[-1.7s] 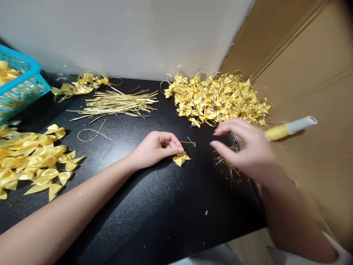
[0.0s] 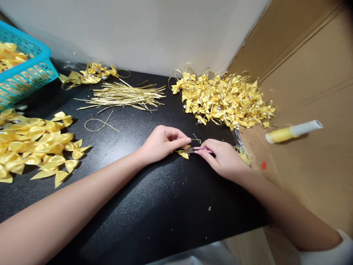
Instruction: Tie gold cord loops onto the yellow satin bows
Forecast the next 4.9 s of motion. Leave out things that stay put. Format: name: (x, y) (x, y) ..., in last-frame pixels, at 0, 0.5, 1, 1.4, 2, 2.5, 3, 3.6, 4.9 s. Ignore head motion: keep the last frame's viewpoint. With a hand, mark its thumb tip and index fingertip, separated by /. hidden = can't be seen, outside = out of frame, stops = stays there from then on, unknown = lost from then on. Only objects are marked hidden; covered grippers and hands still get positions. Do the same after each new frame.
pink thread snips: (199, 150) (200, 150) (266, 154) (278, 166) (279, 168) stops
yellow satin bow with gold loop: (185, 153) (186, 153) (186, 153) (189, 153) (196, 147) (196, 152) (198, 150) stops
thin gold cord piece: (196, 139) (196, 139) (173, 121) stops
left hand: (192, 141)/(188, 147) (192, 142)/(188, 148) (176, 124)/(169, 121) (191, 148)/(176, 159) (194, 143)/(189, 147) (193, 146)/(189, 153) (193, 153)/(185, 161) (193, 150)/(185, 156) (193, 150)/(190, 155)
right hand: (198, 150)/(203, 156) (196, 148)/(202, 157) (262, 156)/(260, 155) (273, 167)/(283, 180) (202, 162)/(210, 167) (202, 150)/(197, 155) (203, 155)/(204, 158) (204, 152)/(203, 156) (199, 150)/(200, 154)

